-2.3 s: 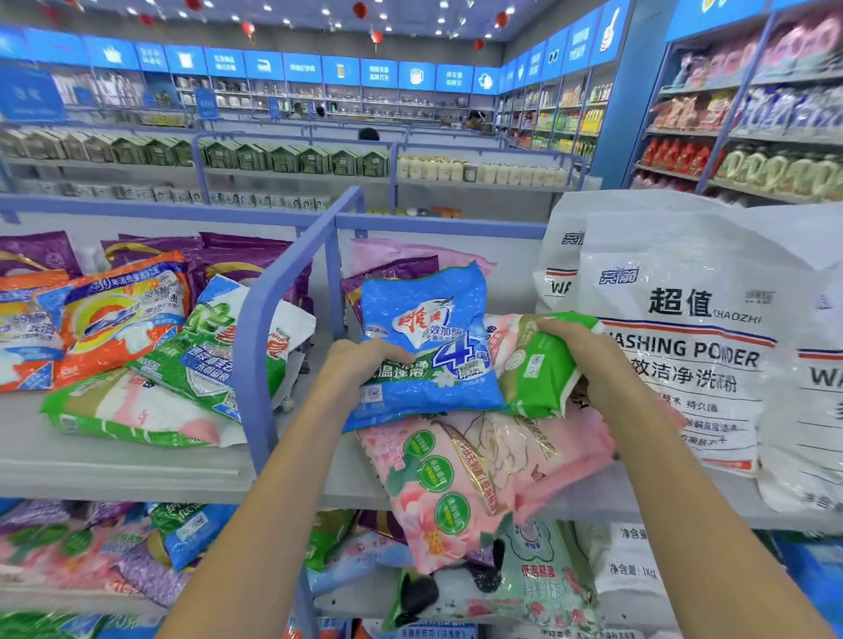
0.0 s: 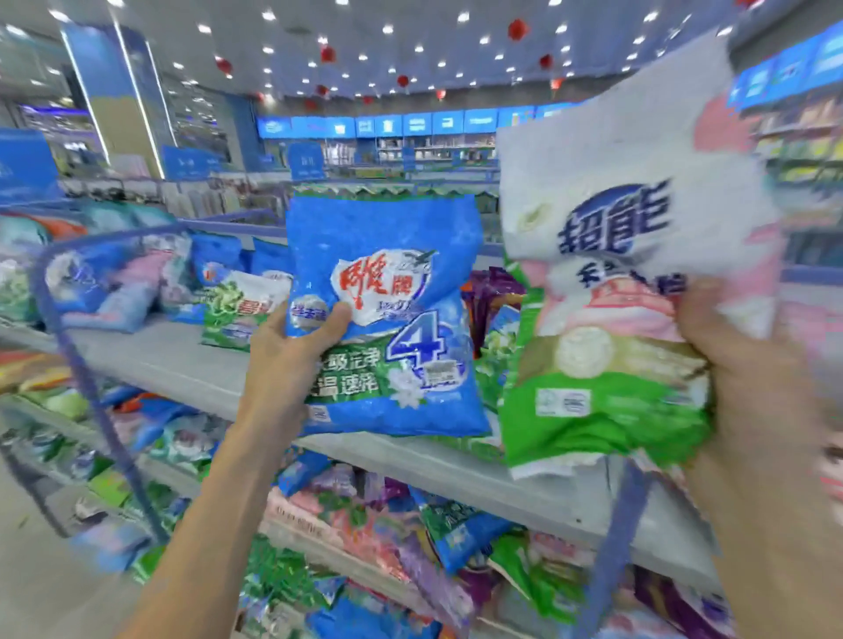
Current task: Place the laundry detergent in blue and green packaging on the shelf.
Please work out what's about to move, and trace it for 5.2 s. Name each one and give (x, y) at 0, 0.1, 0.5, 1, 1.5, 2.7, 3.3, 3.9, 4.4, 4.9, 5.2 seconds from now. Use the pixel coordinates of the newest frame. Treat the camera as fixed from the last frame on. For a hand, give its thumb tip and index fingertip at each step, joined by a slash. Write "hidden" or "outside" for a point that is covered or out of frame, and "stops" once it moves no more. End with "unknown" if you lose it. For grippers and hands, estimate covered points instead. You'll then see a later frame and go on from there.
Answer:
blue Diao detergent bag: hidden hidden (340, 329) (325, 349) (338, 331) stops
white and green Chaoneng soap powder bag: hidden hidden (432, 322) (413, 346) (418, 335) stops
pink Liby soap powder pouch: (793, 538) (793, 538) (793, 538) (793, 538) (793, 538) outside outside outside (328, 620) (224, 556) (173, 612)

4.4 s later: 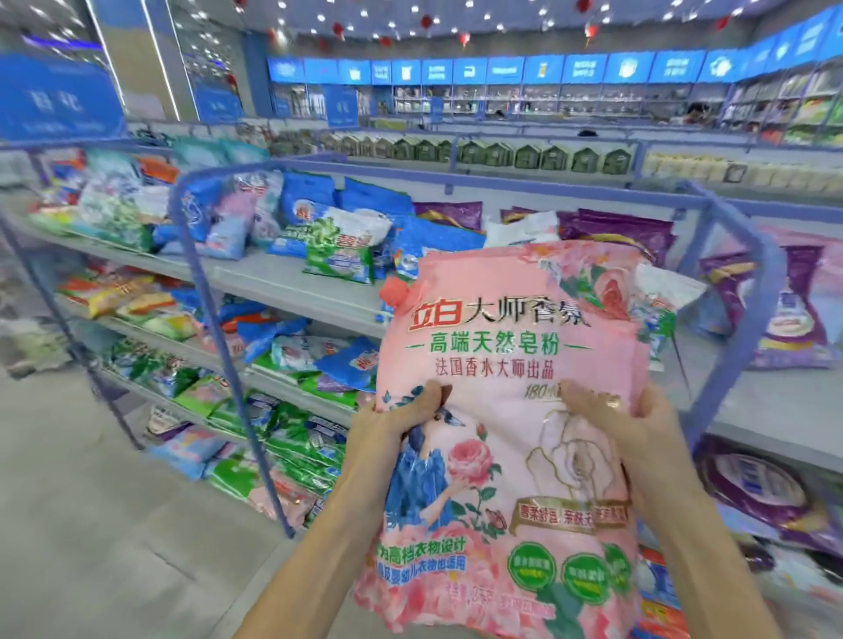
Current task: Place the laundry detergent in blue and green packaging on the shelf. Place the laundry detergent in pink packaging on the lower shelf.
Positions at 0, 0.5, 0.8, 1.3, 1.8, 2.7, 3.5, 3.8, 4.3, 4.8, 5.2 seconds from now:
pink Liby soap powder pouch: (511, 441) (382, 413) (330, 458) (347, 482) (432, 468) (454, 395) (448, 390) (452, 411) stops
left hand: (450, 405)/(436, 395) (332, 384)/(331, 387) (292, 422)/(297, 430) (314, 469)/(317, 455) (395, 452)/(404, 439) (441, 369)/(435, 364) (437, 438)/(436, 393) (456, 444)/(451, 411) (574, 466)/(563, 426) (691, 465)/(680, 421) outside/(814, 374)
right hand: (567, 401)/(574, 368) (402, 388)/(408, 379) (359, 429)/(364, 423) (373, 472)/(381, 465) (461, 458)/(467, 450) (479, 383)/(497, 374) (446, 418)/(472, 392) (470, 433)/(483, 409) (605, 477)/(633, 459) (751, 486)/(785, 475) outside

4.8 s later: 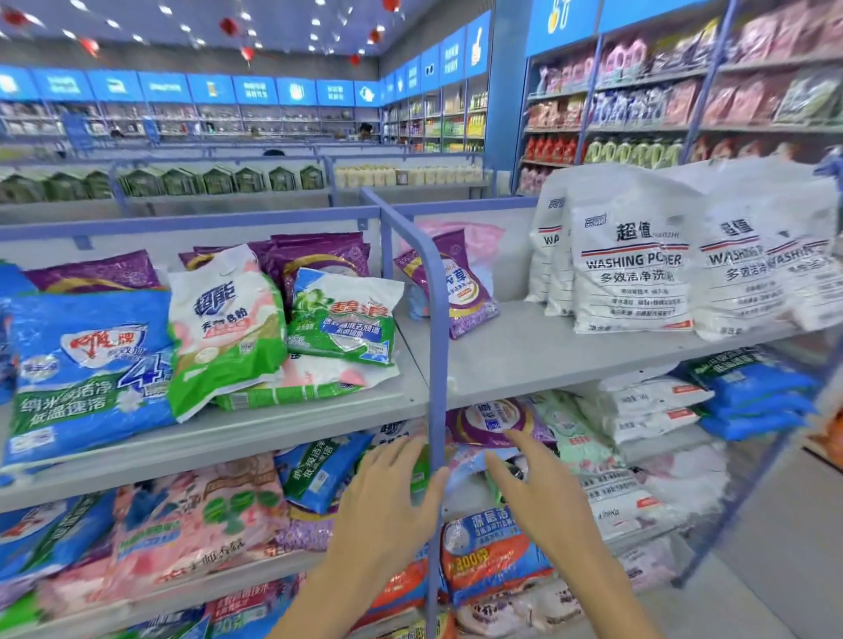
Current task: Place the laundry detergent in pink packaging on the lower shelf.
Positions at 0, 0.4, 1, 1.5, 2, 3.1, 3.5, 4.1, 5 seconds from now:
purple lavender detergent bag: (450, 283) (450, 283) (450, 283) (468, 283) (525, 322) (173, 459) (116, 405) (317, 326) (295, 347)
left hand: (445, 466)/(425, 423) (513, 355)/(490, 334) (476, 299)/(451, 297) (501, 308)/(480, 287) (557, 355)/(528, 326) (97, 473)/(139, 473) (116, 458)/(88, 431) (279, 375)/(263, 341) (257, 381)/(245, 366)
right hand: (488, 451)/(504, 423) (539, 359)/(551, 344) (537, 316)/(535, 306) (547, 318)/(540, 307) (567, 328)/(548, 318) (214, 437)/(200, 429) (162, 391)/(152, 384) (347, 327)/(341, 317) (327, 352)/(324, 347)

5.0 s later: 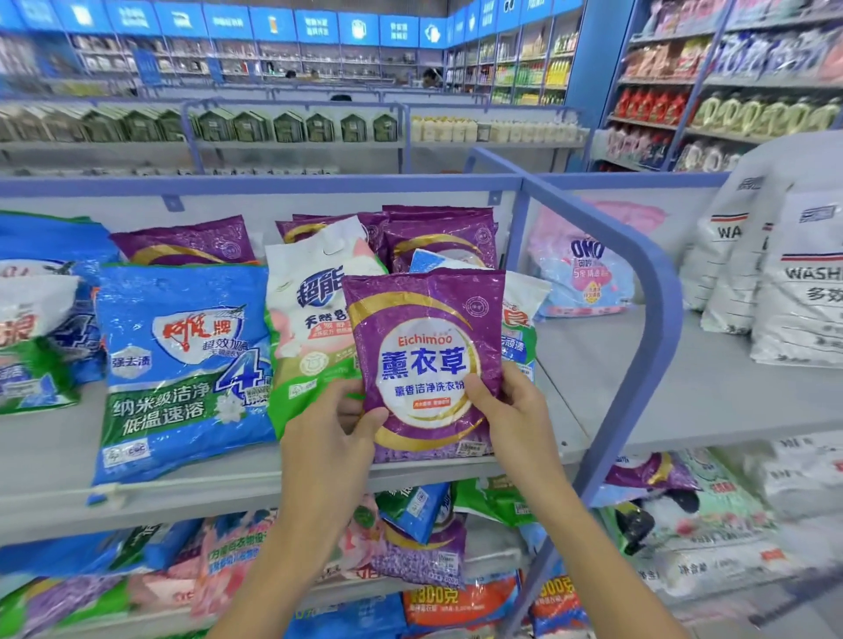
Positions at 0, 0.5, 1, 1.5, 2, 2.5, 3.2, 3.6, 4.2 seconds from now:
white and green Chaoneng soap powder bag: (316, 323) (316, 323) (340, 319) (165, 354) (119, 369) (86, 380) (85, 373) stops
purple lavender detergent bag: (427, 364) (441, 365) (493, 347) (429, 327) (260, 326) (243, 322) (240, 325) (264, 334) (264, 334)
green and white Ariel detergent bag: (520, 316) (520, 316) (520, 316) (520, 316) (520, 316) (520, 316) (520, 316) (470, 318) (526, 354)
white and green Chaoneng soap powder bag: (462, 397) (462, 397) (462, 397) (462, 397) (462, 397) (462, 397) (462, 397) (462, 397) (422, 379)
left hand: (384, 408)/(372, 388) (348, 398)/(341, 388) (350, 362)/(320, 366) (134, 371)/(92, 324) (93, 401)/(14, 386) (201, 403)/(136, 341) (253, 395)/(213, 336) (308, 401)/(269, 351) (430, 433)/(409, 346)
right hand: (470, 376)/(466, 368) (482, 376)/(479, 366) (528, 370)/(519, 372) (459, 344)/(450, 341) (310, 323)/(309, 334) (294, 319)/(292, 327) (330, 329)/(343, 318) (497, 330)/(514, 347) (531, 381)/(540, 366)

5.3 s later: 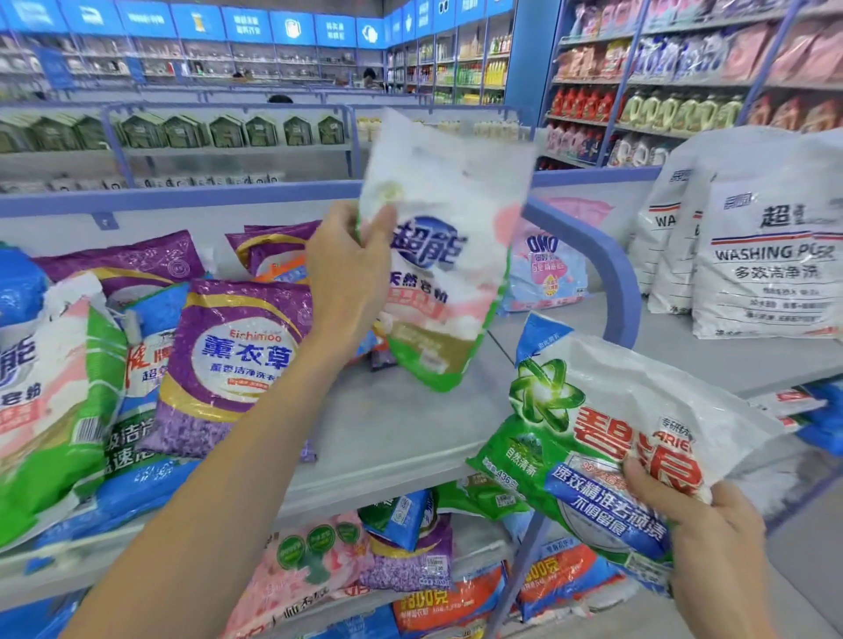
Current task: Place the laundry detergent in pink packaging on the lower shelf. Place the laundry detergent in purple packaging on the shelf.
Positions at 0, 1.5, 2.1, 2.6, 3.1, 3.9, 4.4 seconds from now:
white and green Chaoneng soap powder bag: (46, 402) (46, 402) (46, 402) (0, 422) outside outside outside
green and white Ariel detergent bag: (619, 441) (459, 330) (459, 330) (459, 330) (459, 330) (459, 330) hidden
white and green Chaoneng soap powder bag: (441, 250) (294, 341) (213, 472) (94, 481) (132, 545) outside outside
left hand: (388, 205)/(376, 234) (264, 297)/(254, 282) (251, 493)/(253, 478) outside outside outside unknown
right hand: (620, 473)/(631, 466) (392, 290)/(380, 292) (264, 351)/(267, 353) (197, 367)/(224, 360) (248, 417)/(259, 409) outside outside

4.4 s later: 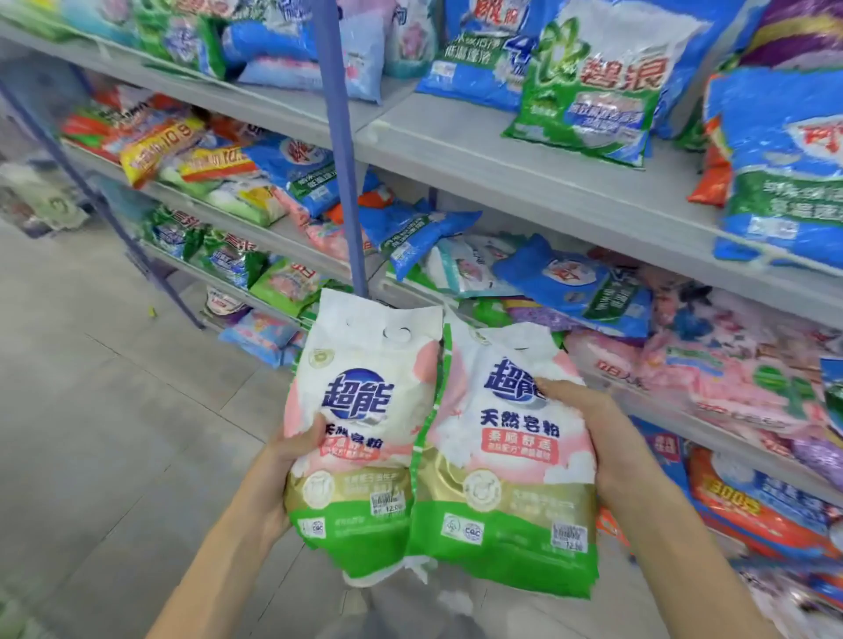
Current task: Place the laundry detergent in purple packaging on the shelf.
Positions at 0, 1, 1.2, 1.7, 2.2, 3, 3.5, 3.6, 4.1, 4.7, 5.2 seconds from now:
white and green Chaoneng soap powder bag: (358, 435) (380, 374) (415, 348) (480, 278) (484, 277) (484, 266) stops
white and green Chaoneng soap powder bag: (511, 455) (497, 394) (538, 358) (572, 290) (572, 290) (586, 284) (575, 281) stops
blue Diao detergent bag: (415, 233) (415, 233) (415, 233) (415, 233) (415, 233) (411, 234) (410, 239) (411, 234) (437, 241) (415, 295) (419, 273)
left hand: (326, 425)/(348, 411) (359, 351)/(383, 352) (395, 310)/(416, 313) (476, 229)/(459, 214) (462, 312)/(485, 271) (408, 233)/(411, 250) (414, 237)/(404, 226) (415, 234)/(401, 220) (428, 264)/(438, 273) (408, 324)/(406, 305) (463, 356)/(445, 261)
right hand: (527, 393)/(506, 387) (528, 349)/(515, 349) (577, 308)/(563, 310) (605, 248)/(596, 253) (572, 288)/(606, 284) (587, 296)/(629, 271) (537, 280)/(554, 253) (483, 284)/(498, 234) (480, 282)/(470, 253) (441, 355)/(448, 336) (418, 284)/(432, 260)

